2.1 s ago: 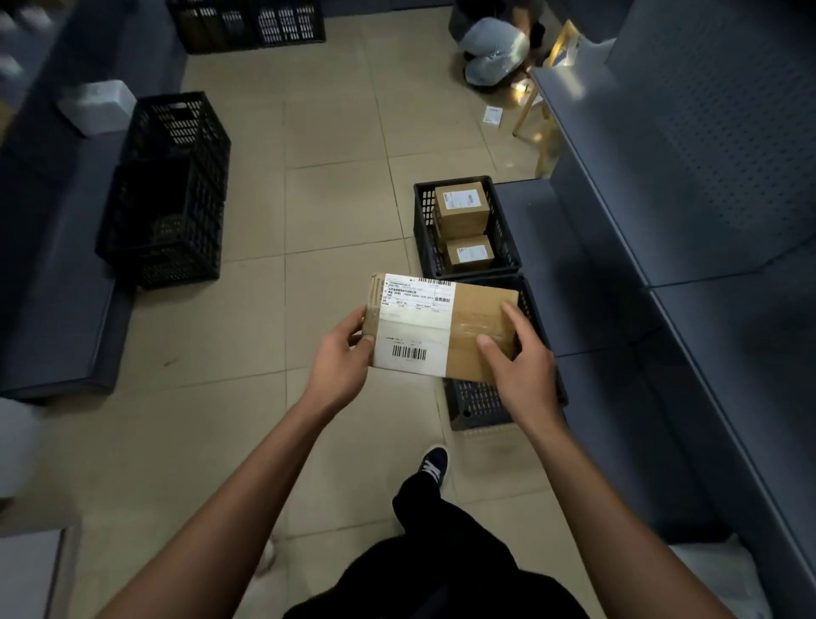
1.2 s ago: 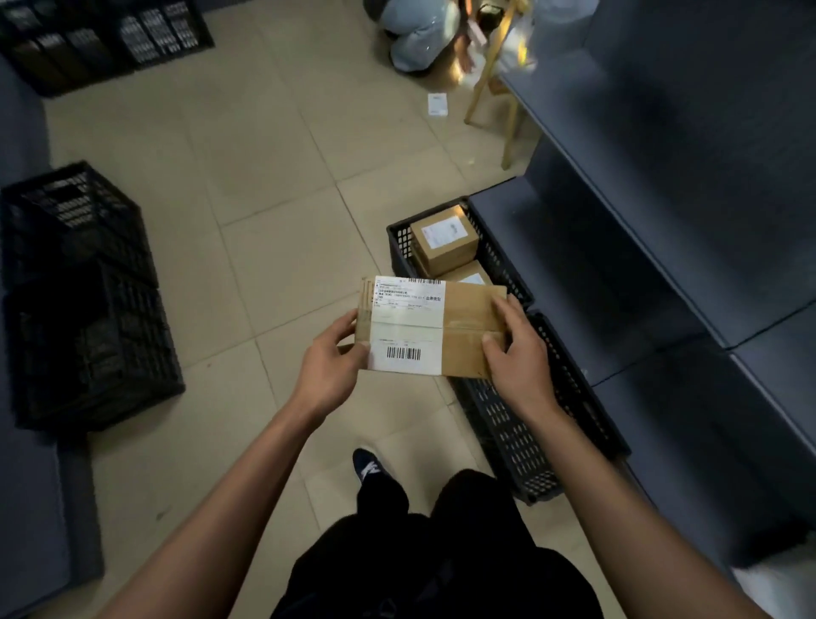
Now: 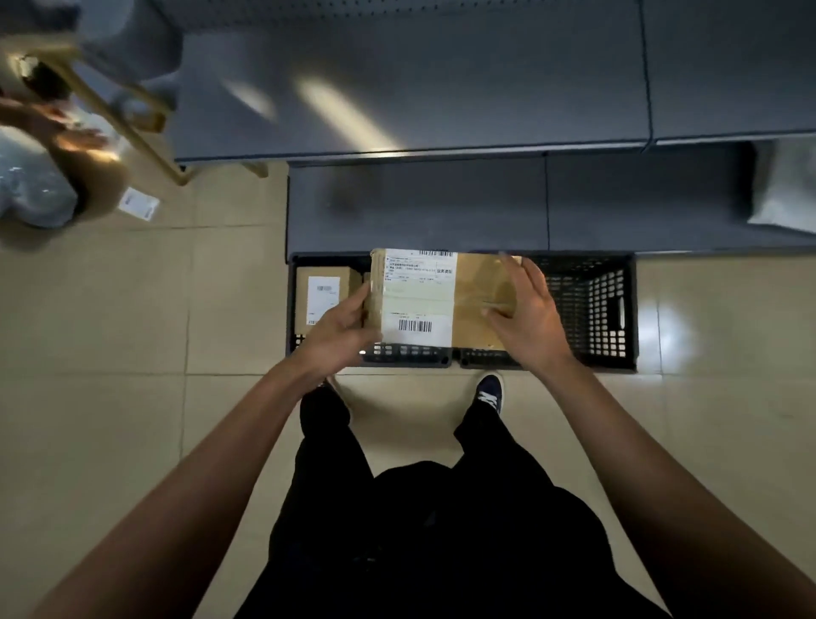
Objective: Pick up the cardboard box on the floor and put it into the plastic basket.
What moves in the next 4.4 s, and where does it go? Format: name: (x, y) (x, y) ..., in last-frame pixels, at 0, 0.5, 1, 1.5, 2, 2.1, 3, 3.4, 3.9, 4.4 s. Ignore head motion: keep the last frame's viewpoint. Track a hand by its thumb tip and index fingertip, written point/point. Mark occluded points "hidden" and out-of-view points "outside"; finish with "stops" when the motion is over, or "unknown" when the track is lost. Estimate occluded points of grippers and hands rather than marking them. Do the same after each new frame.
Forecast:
taped cardboard box with white label: (446, 300) (373, 307) (381, 303) (397, 298) (410, 299) (413, 299) (421, 299) (423, 297) (420, 297) (420, 310)
left hand: (377, 341)/(381, 283) (324, 315)/(330, 270) (350, 299)/(352, 267) (382, 304)/(368, 270) (390, 319)/(388, 294) (394, 323)/(391, 294) (409, 330)/(415, 316) (410, 326)/(415, 312) (399, 320)/(405, 309) (408, 320)/(415, 314)
right hand: (488, 311)/(503, 252) (401, 336)/(432, 304) (402, 343)/(419, 322) (407, 336)/(425, 323) (408, 336)/(429, 316) (413, 337)/(429, 313) (432, 337)/(431, 308) (425, 338)/(434, 308) (428, 334)/(430, 317) (445, 333)/(441, 336)

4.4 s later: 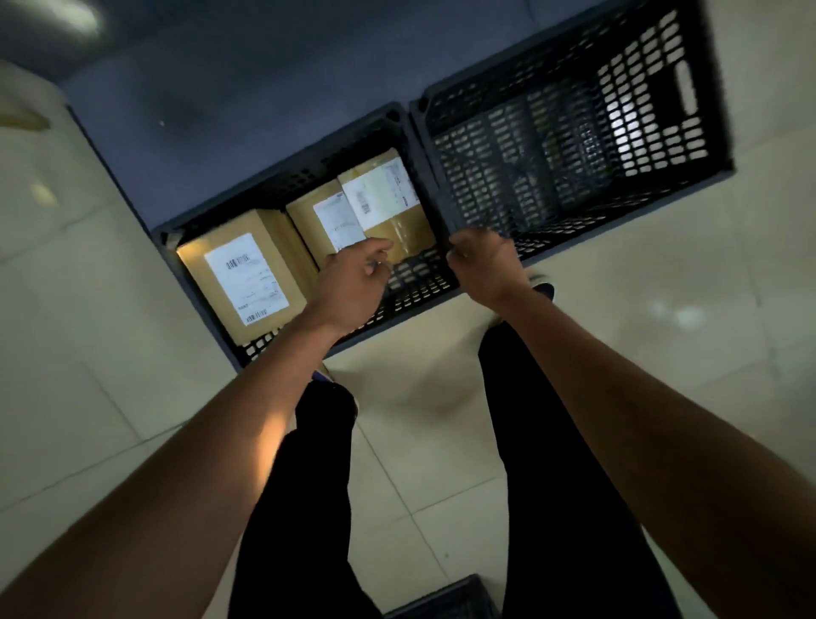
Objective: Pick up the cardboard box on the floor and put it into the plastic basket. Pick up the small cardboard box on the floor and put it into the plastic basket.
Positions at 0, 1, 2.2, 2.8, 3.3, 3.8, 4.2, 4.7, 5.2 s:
left hand: (387, 261)/(393, 245) outside unknown
right hand: (457, 251)/(450, 257) outside unknown

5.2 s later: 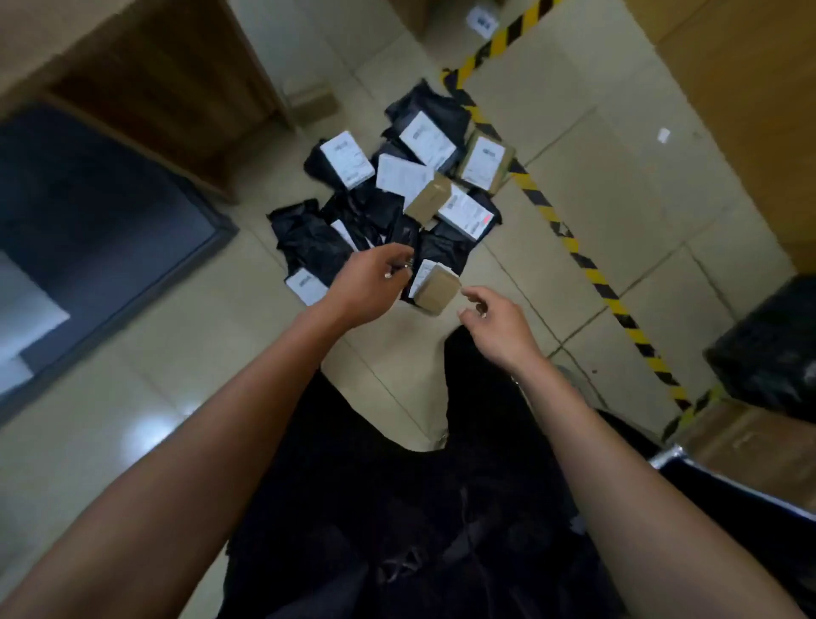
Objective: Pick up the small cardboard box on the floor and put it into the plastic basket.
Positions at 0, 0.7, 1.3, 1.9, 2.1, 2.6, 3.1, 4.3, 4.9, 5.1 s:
small cardboard box with overhanging label: (435, 287) (435, 287) (435, 288) (433, 284) (427, 282) (420, 283) (413, 281) (401, 263) (377, 246) (375, 250)
left hand: (408, 269)/(410, 251) (420, 297)/(419, 290) (421, 296)/(422, 293) (415, 293)/(414, 288) (411, 286)/(406, 283) (401, 280)/(401, 285) (405, 287)/(395, 281) (400, 271)/(387, 259) (377, 257)/(367, 243) (375, 259)/(366, 246)
right hand: (462, 312)/(463, 294) (460, 302)/(460, 298) (432, 278)/(455, 269) (441, 274)/(449, 271) (441, 274)/(444, 270) (438, 277)/(435, 273) (434, 275)/(429, 272) (415, 267)/(415, 250) (408, 195)/(442, 205) (409, 197)/(439, 202)

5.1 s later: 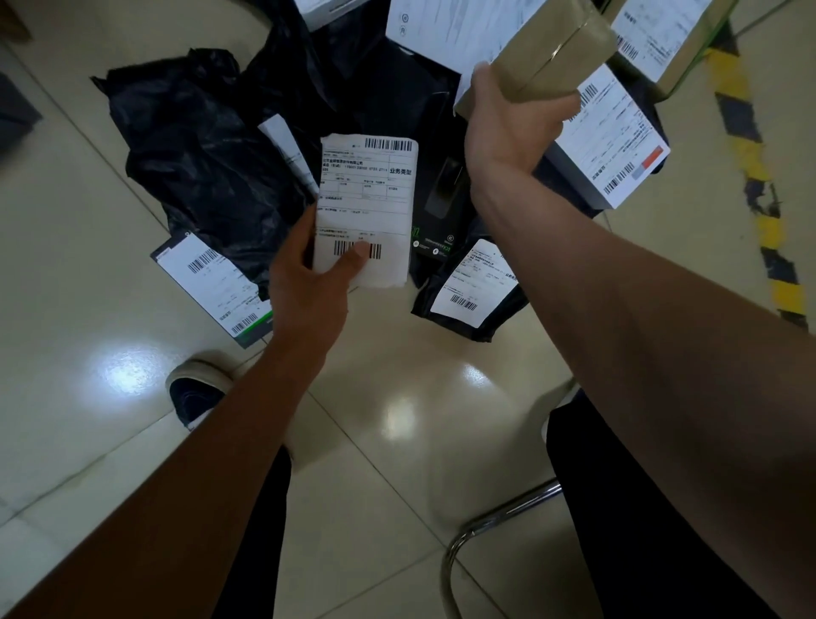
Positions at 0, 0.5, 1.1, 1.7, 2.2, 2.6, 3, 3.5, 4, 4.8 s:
small cardboard box with overhanging label: (366, 209) (364, 234) (377, 241) (377, 235) hidden hidden hidden hidden hidden hidden
small cardboard box with white label: (542, 57) (494, 189) (527, 190) (551, 215) hidden hidden hidden hidden hidden hidden
left hand: (362, 246)/(339, 204) (363, 271)/(334, 228) (375, 279)/(346, 237) (376, 292)/(331, 236) unknown
right hand: (480, 63)/(555, 92) (515, 210)/(556, 178) (535, 210)/(550, 184) (492, 264)/(550, 202) unknown

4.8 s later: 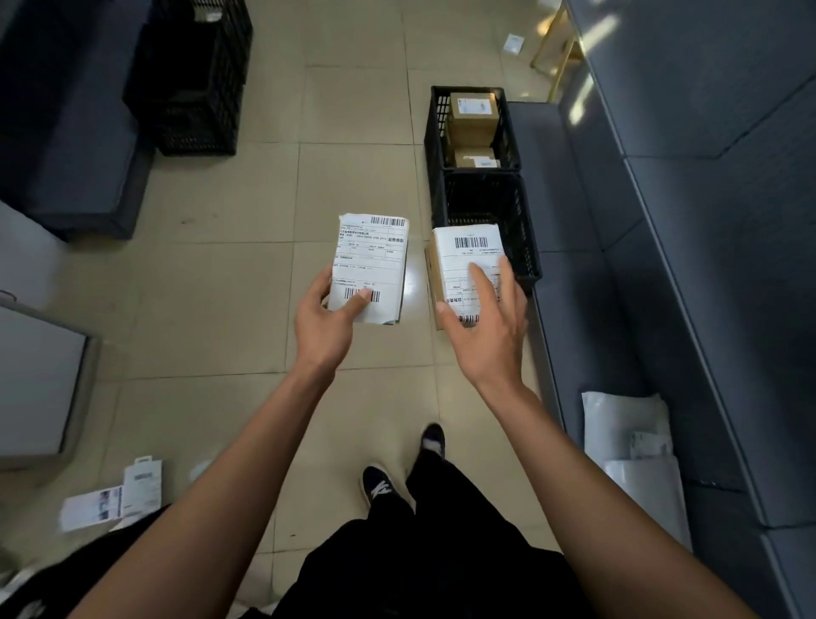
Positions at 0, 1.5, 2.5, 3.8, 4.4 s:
small cardboard box with overhanging label: (369, 268) (397, 14) outside (459, 92) (455, 98)
small cardboard box with white label: (467, 274) (446, 53) (485, 9) (462, 129) (451, 141)
left hand: (366, 293)/(354, 264) (388, 22)/(387, 10) outside (450, 88)/(458, 86) (447, 94)/(454, 92)
right hand: (442, 305)/(473, 270) (426, 63)/(453, 55) (465, 10)/(497, 13) (448, 132)/(469, 130) (441, 146)/(457, 136)

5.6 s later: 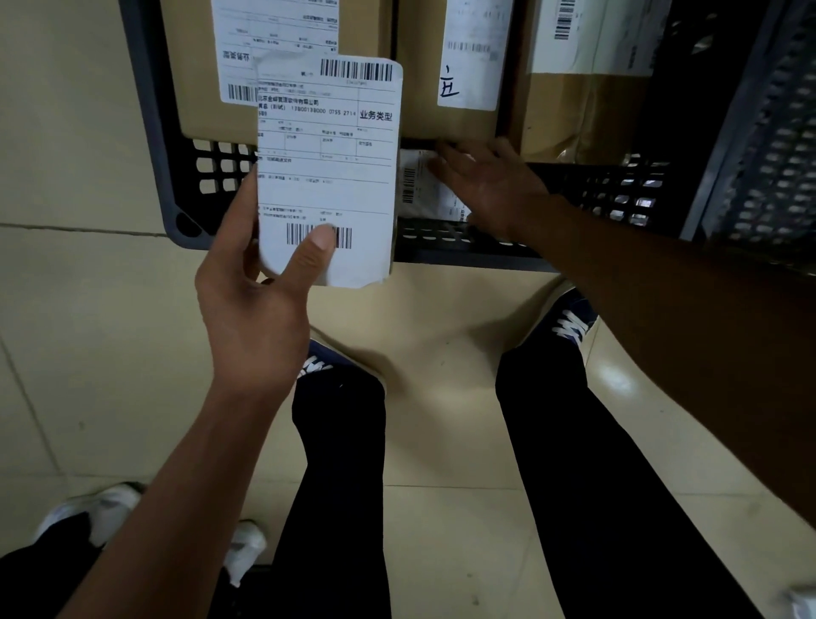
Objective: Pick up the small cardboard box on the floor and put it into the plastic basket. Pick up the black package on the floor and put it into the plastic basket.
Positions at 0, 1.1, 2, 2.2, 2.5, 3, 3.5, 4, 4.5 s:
small cardboard box with overhanging label: (328, 170) (455, 104) (442, 175) (432, 183) (437, 182) (434, 181) (457, 189) stops
left hand: (323, 229)/(276, 170) (405, 188)/(385, 125) (395, 193)/(401, 147) (384, 200)/(399, 166) (386, 201)/(390, 222) (403, 192)/(399, 200) (494, 249)/(503, 205) unknown
right hand: (481, 212)/(439, 156) (445, 180)/(512, 86) (480, 246)/(452, 127) (473, 234)/(435, 133) (481, 211)/(439, 137) (486, 200)/(460, 138) (644, 284)/(642, 221) unknown

